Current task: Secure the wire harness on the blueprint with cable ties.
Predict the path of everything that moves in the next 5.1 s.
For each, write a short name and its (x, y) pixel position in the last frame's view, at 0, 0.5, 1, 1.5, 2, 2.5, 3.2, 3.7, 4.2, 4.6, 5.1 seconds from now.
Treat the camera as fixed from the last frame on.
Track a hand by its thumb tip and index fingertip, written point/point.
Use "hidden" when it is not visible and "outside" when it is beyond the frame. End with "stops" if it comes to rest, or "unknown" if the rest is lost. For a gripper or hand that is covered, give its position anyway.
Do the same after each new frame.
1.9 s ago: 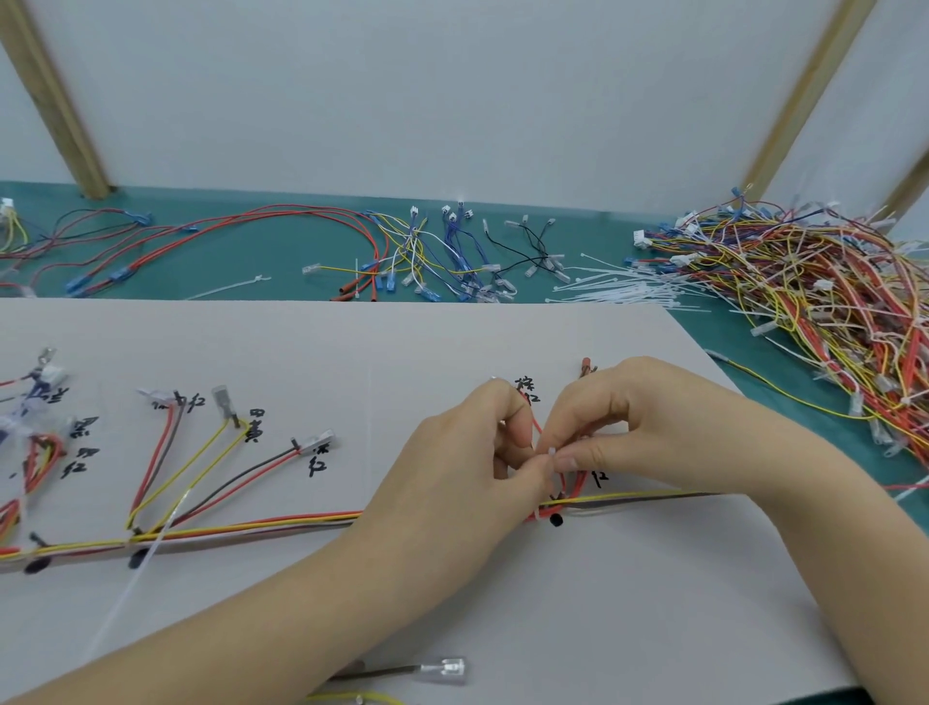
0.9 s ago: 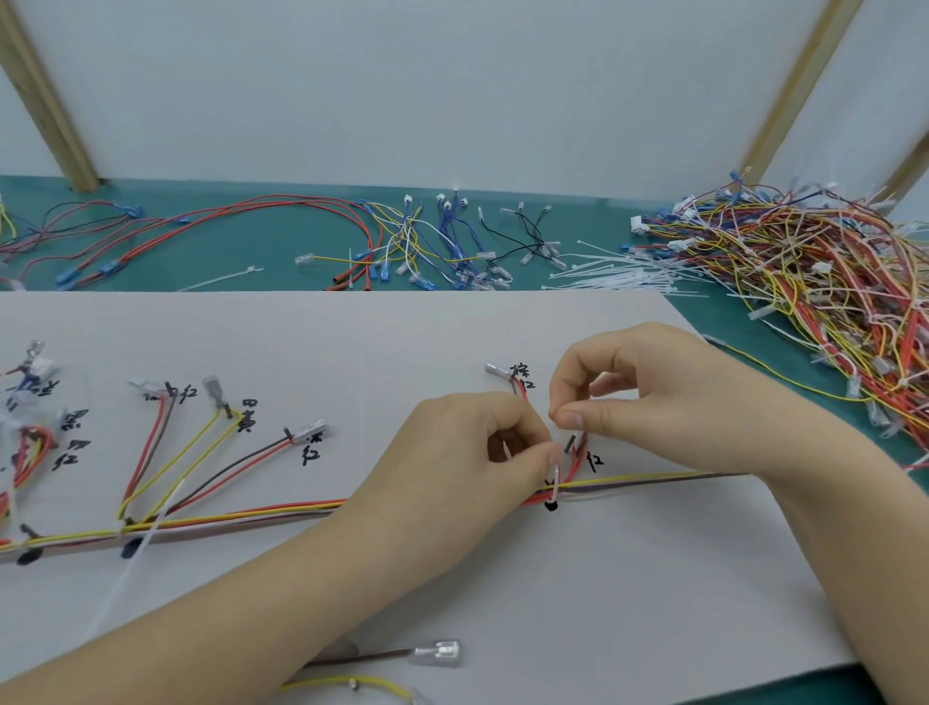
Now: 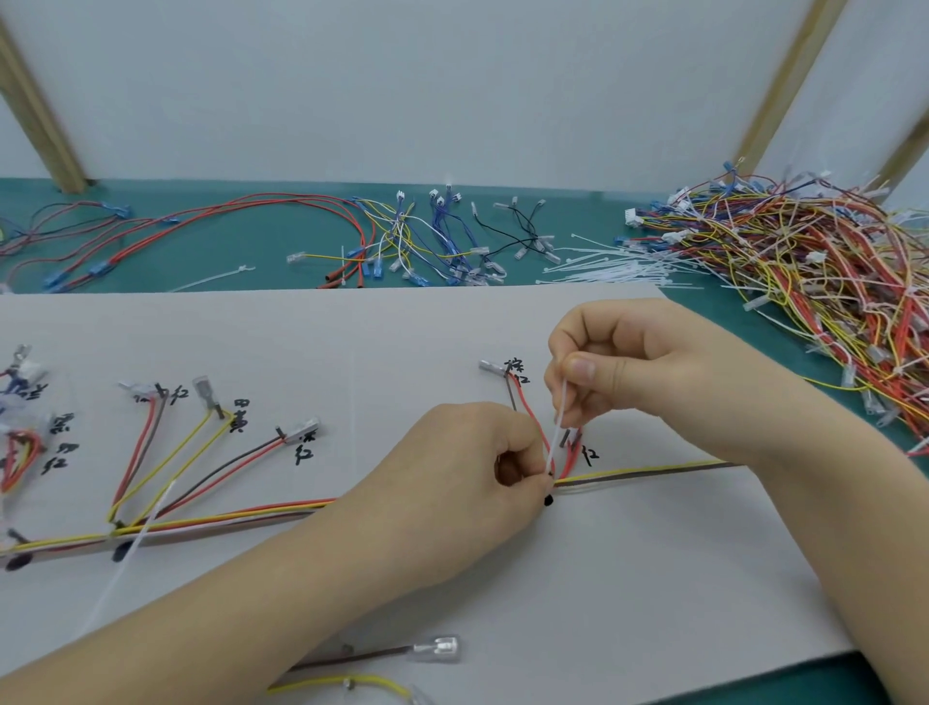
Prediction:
white cable tie: (557, 426) (557, 422) (556, 436) (540, 450) (682, 433) (682, 433) (682, 433) hidden hidden hidden hidden
multicolored wire harness: (128, 532) (128, 532) (128, 532) (128, 532) (236, 515) (257, 525) (387, 494) (387, 494) (390, 494) (387, 493) (378, 496)
left hand: (547, 469)/(538, 499) (562, 464)/(555, 500) (564, 468)/(546, 497) (557, 468)/(546, 486) (336, 542)/(328, 528) (473, 457)/(473, 465) (307, 297)/(359, 289) (173, 361)/(199, 378) (183, 363)/(184, 373) (168, 363)/(179, 362) (66, 432)/(104, 419)
right hand: (552, 365)/(562, 383) (538, 366)/(546, 374) (533, 423)/(547, 443) (520, 412)/(529, 433) (527, 505)/(542, 488) (629, 472)/(644, 472) (606, 344)/(586, 355) (228, 314)/(223, 321) (233, 337)/(230, 345) (233, 343)/(226, 340) (232, 345)/(166, 349)

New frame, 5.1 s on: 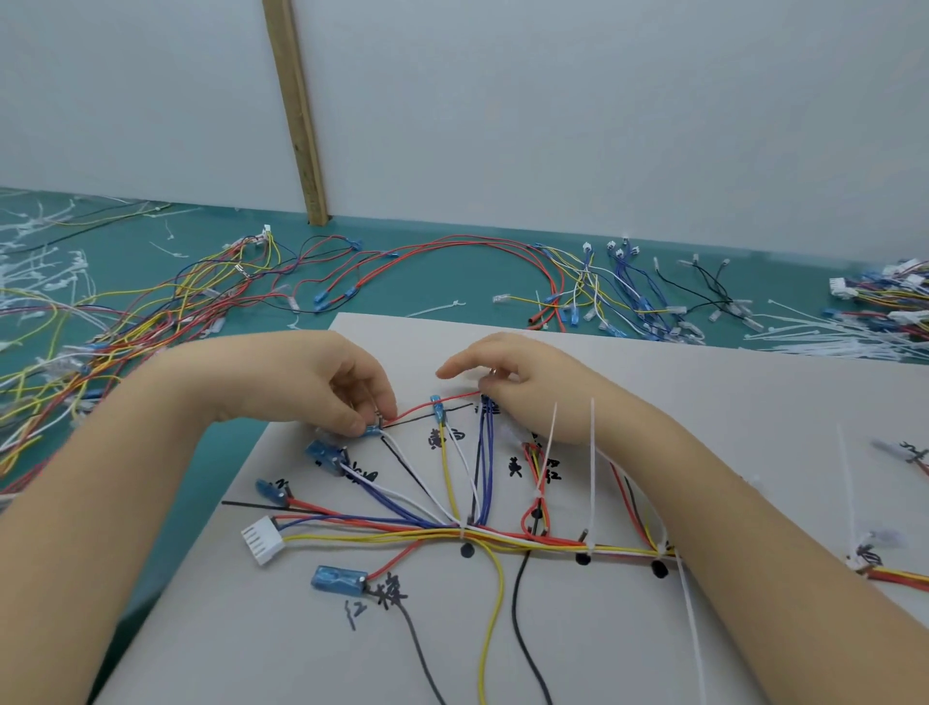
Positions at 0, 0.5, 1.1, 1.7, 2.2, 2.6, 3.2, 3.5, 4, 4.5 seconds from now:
left hand: (361, 431)/(394, 426) (360, 427)/(398, 430) (327, 437)/(376, 419) (321, 458)/(345, 419) (274, 431)/(293, 430) (284, 545)/(279, 520) (288, 539)/(284, 523) (251, 482)/(271, 479) (281, 516)/(293, 497) (367, 609)/(371, 568)
right hand: (481, 377)/(431, 373) (501, 385)/(424, 391) (517, 354)/(478, 365) (505, 362)/(474, 368) stops

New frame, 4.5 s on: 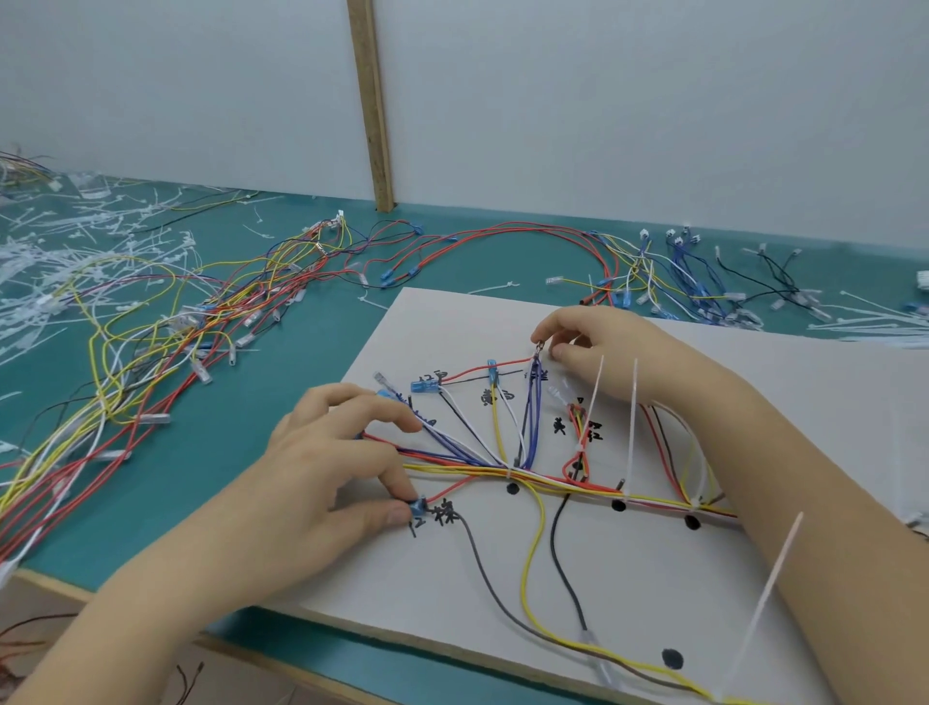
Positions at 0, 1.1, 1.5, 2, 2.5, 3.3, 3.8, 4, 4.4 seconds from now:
multicolored wire harness: (694, 509) (680, 507) (677, 506) (681, 505) (678, 507) (683, 510) (674, 509) (681, 507) (673, 507)
left hand: (425, 520)/(429, 489) (551, 395)/(571, 387) (549, 390)/(580, 391) (550, 375)/(587, 355) (642, 423)/(662, 383) (641, 423)/(682, 396) (648, 425)/(680, 397) (646, 422)/(681, 395) (656, 425)/(683, 396)
right hand: (556, 340)/(523, 339) (603, 424)/(599, 424) (625, 402)/(601, 413) (683, 373)/(611, 350) (699, 381)/(668, 359) (759, 430)/(741, 423) (760, 459)/(758, 453) (868, 361)/(834, 364) (911, 521)/(907, 526)

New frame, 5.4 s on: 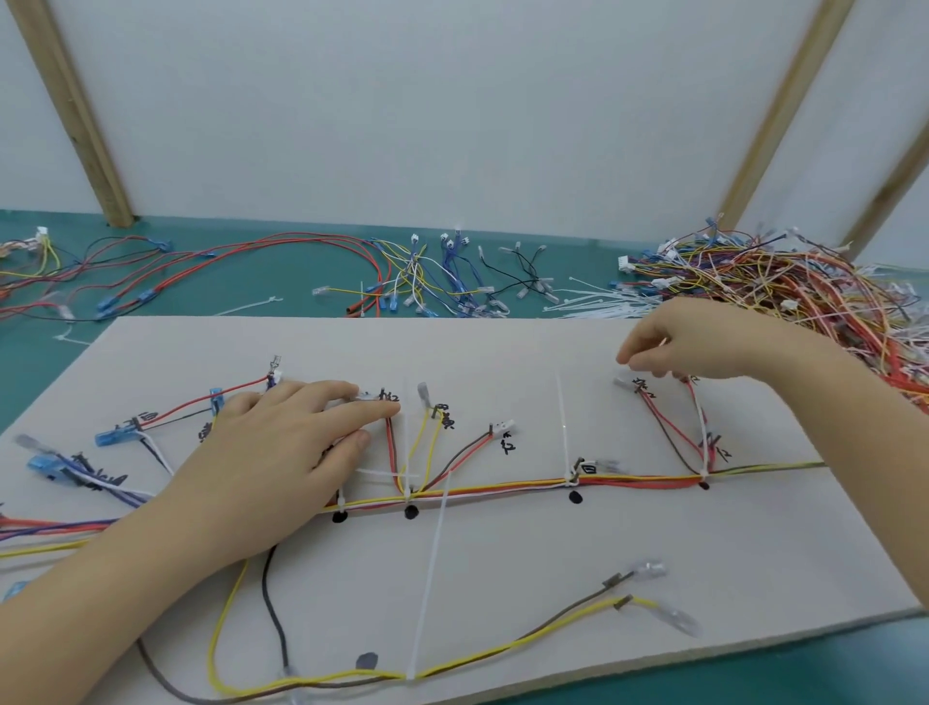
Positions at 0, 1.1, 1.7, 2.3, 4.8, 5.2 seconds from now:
multicolored wire harness: (411, 497) (409, 496) (407, 498) (402, 496) (399, 506) (385, 508)
left hand: (351, 429)/(412, 390) (352, 428)/(414, 388) (356, 424)/(410, 397) (362, 424)/(396, 391) outside/(243, 660) (190, 675)/(248, 636)
right hand: (628, 361)/(612, 370) (696, 411)/(670, 412) (719, 367)/(662, 366) (854, 452)/(840, 443) (614, 606)/(572, 564) (606, 624)/(558, 552)

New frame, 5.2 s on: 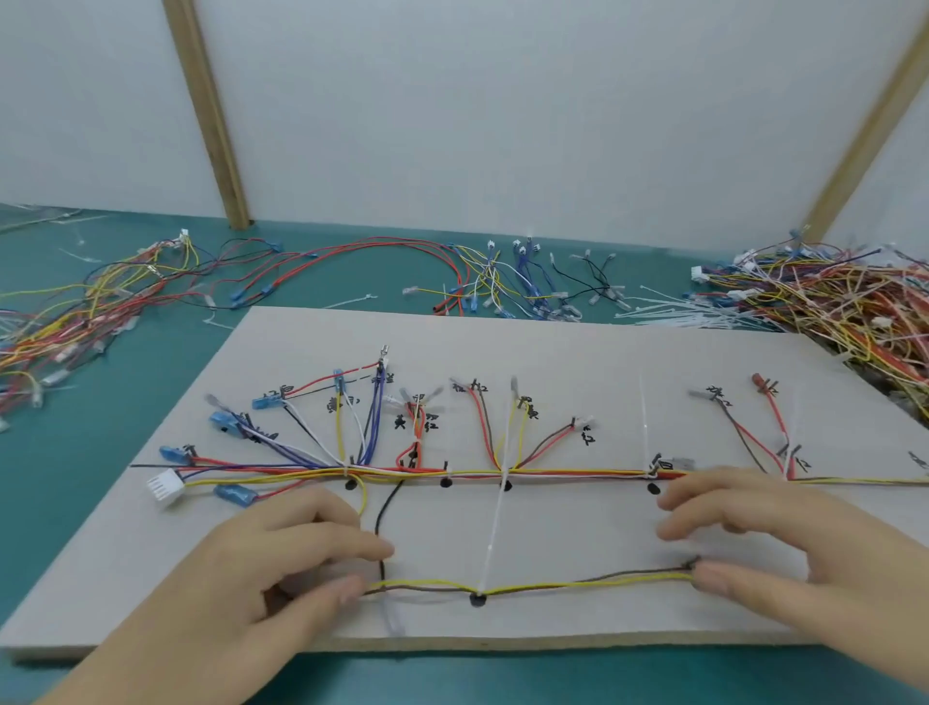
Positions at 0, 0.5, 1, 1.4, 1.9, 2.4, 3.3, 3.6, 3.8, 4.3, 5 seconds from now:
white cable tie: hidden (347, 452) (347, 452) (347, 452) (347, 452) (346, 432) (346, 445) hidden hidden hidden hidden
white cable tie: hidden hidden hidden hidden hidden hidden hidden hidden hidden (395, 409) (415, 418)
left hand: (365, 580)/(400, 560) (169, 489)/(185, 469) (200, 474)/(230, 436) (199, 492)/(225, 487) (303, 415)/(311, 424) (344, 426)/(358, 418) (351, 412)/(354, 413) (422, 404)/(430, 395) (426, 402)/(429, 372) (390, 390)/(409, 393) (403, 403)/(419, 409)
right hand: (700, 587)/(650, 530) (555, 447)/(525, 444) (484, 425)/(467, 436) (485, 431)/(464, 445) (469, 446)/(459, 460) (342, 445)/(335, 443) (338, 451)/(323, 422) (476, 383)/(463, 390) (438, 440)/(439, 436) (398, 423)/(398, 425) (411, 425)/(416, 416)

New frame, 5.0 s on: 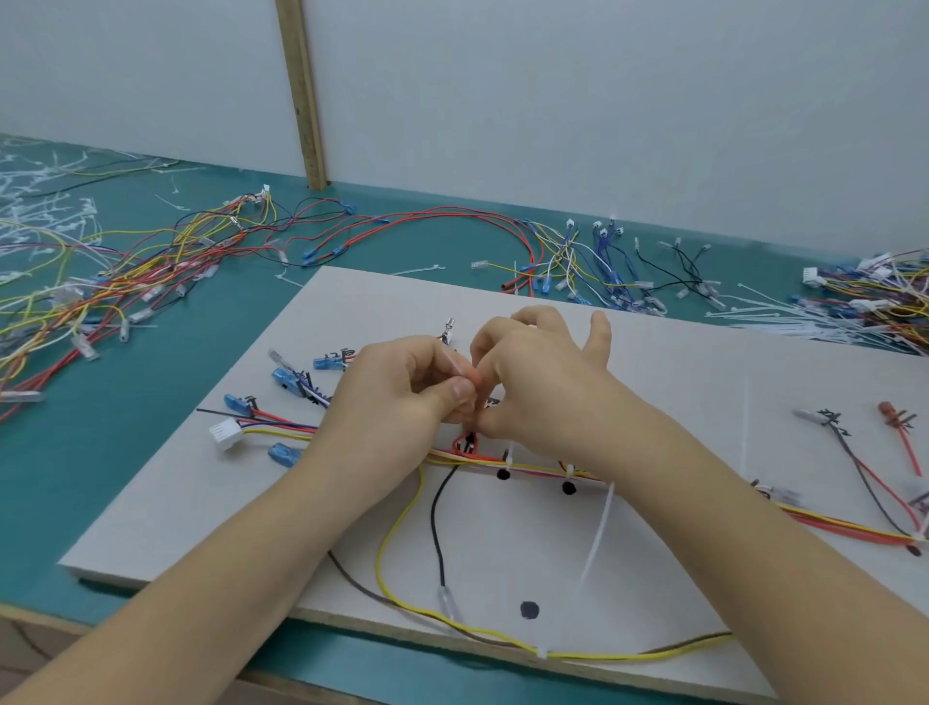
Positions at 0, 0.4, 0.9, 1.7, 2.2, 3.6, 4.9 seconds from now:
white cable tie: (508, 455) (508, 455) (505, 424) (506, 442) hidden hidden hidden
white cable tie: (745, 429) (745, 429) (745, 429) (745, 429) (745, 429) (745, 429) (764, 457)
left hand: (463, 382)/(481, 391) (471, 349)/(478, 356) (508, 422)/(515, 446) (514, 457)/(493, 479) (560, 424)/(594, 427) (644, 397)/(706, 407) (772, 437)/(788, 445)
right hand: (467, 406)/(473, 397) (568, 338)/(587, 246) (503, 450)/(503, 467) (502, 446)/(503, 436) (605, 445)/(611, 461) (756, 423)/(769, 369) (725, 492)/(720, 477)

